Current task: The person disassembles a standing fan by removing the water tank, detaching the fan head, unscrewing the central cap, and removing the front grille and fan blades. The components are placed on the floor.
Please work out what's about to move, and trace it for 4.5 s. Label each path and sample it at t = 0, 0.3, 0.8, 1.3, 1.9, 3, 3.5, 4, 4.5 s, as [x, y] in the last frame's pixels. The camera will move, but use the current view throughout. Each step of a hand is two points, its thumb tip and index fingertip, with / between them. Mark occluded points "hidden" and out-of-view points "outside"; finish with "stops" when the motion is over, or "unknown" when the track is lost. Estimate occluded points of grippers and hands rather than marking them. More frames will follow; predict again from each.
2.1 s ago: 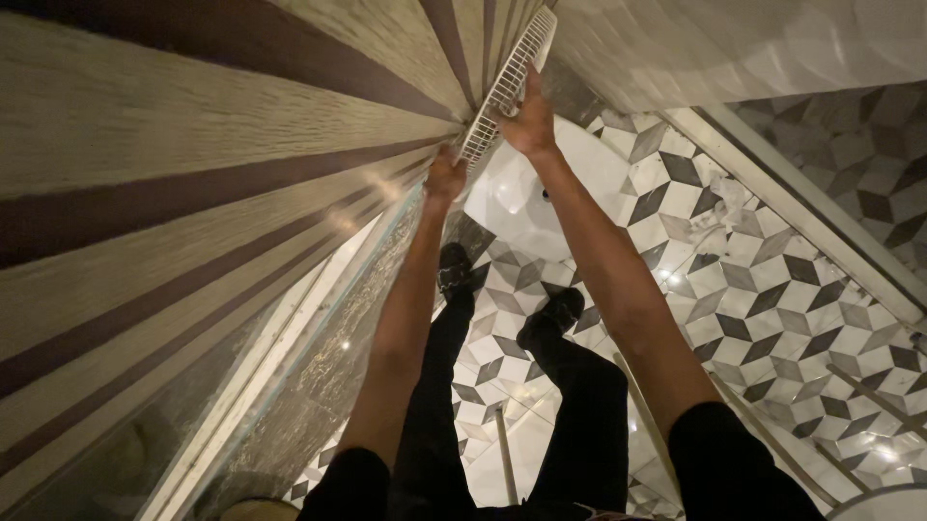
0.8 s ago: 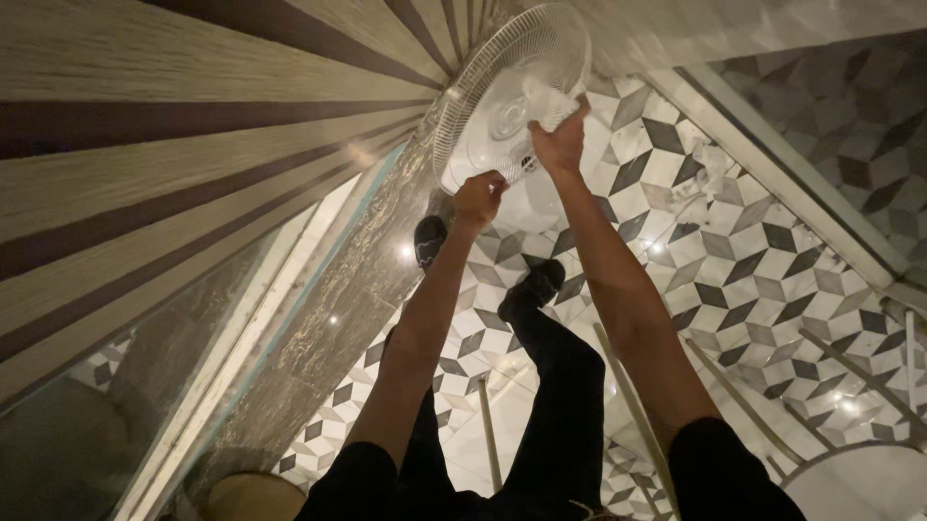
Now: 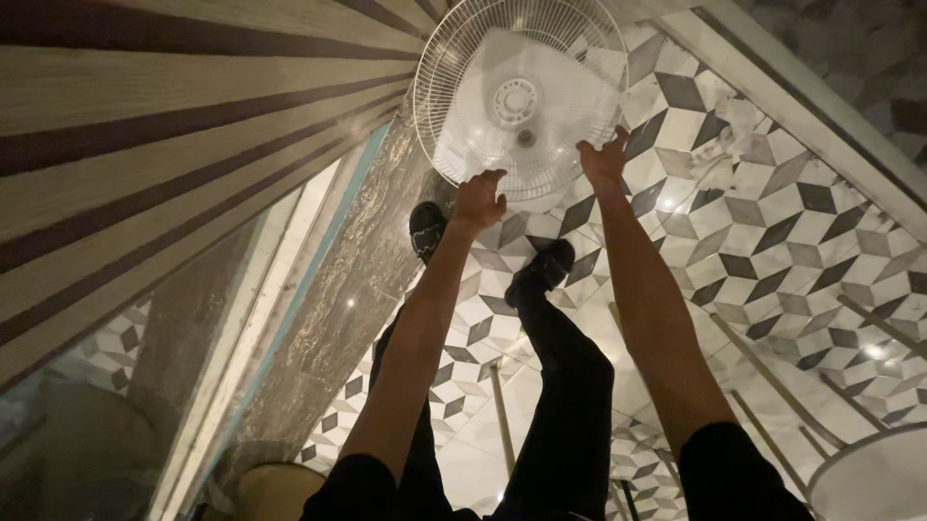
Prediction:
white round wire fan grille: [519, 98] [520, 102] [519, 131] [519, 131] [519, 131] [519, 131] hidden hidden hidden
left hand: [503, 198]/[506, 171] [505, 205]/[507, 171] [530, 264]/[545, 211] [693, 424]/[747, 380] outside outside outside unknown
right hand: [578, 140]/[623, 119] [587, 151]/[628, 134] [595, 257]/[641, 227] [750, 471]/[832, 433] outside outside outside unknown

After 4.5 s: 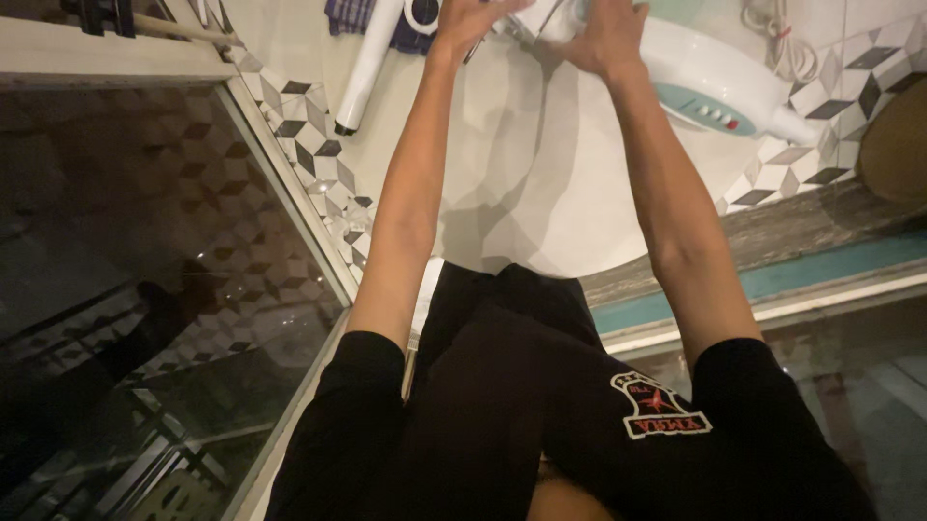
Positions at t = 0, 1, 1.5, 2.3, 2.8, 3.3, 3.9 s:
white fan body with motor head and teal control panel: [659, 55] [630, 144] [623, 151] [640, 146] [618, 161] [613, 157] [611, 164]
left hand: [525, 5]/outside [498, 168]/[474, 98] [498, 177]/[475, 127] [511, 139]/[464, 81] [462, 121]/[452, 99] [461, 124]/[462, 112] [467, 117]/[465, 103]
right hand: [547, 45]/outside [537, 137]/[560, 112] [543, 142]/[555, 132] [557, 176]/[561, 110] [555, 157]/[551, 136] [552, 153]/[559, 149] [501, 191]/[522, 101]

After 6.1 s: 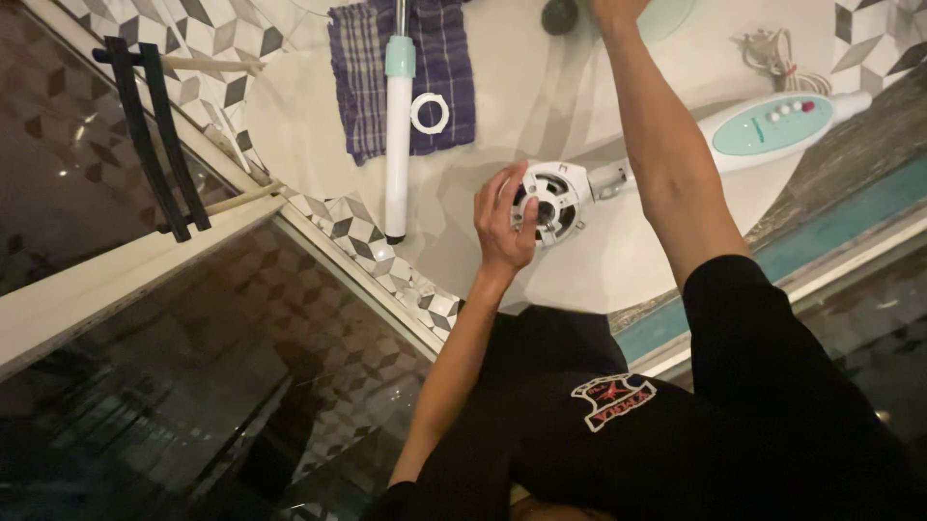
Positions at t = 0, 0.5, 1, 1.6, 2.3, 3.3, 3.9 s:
white fan body with motor head and teal control panel: [695, 152] [645, 171] [654, 169] [633, 192] [642, 190] [645, 195] [654, 190]
green-handled screwdriver: hidden hidden hidden [653, 255] [609, 275] [556, 301] [564, 302]
left hand: [532, 198]/[521, 167] [529, 198]/[518, 166] [518, 187]/[518, 156] [505, 197]/[514, 165] [507, 190]/[515, 159] [524, 185]/[528, 171] [524, 182]/[526, 170]

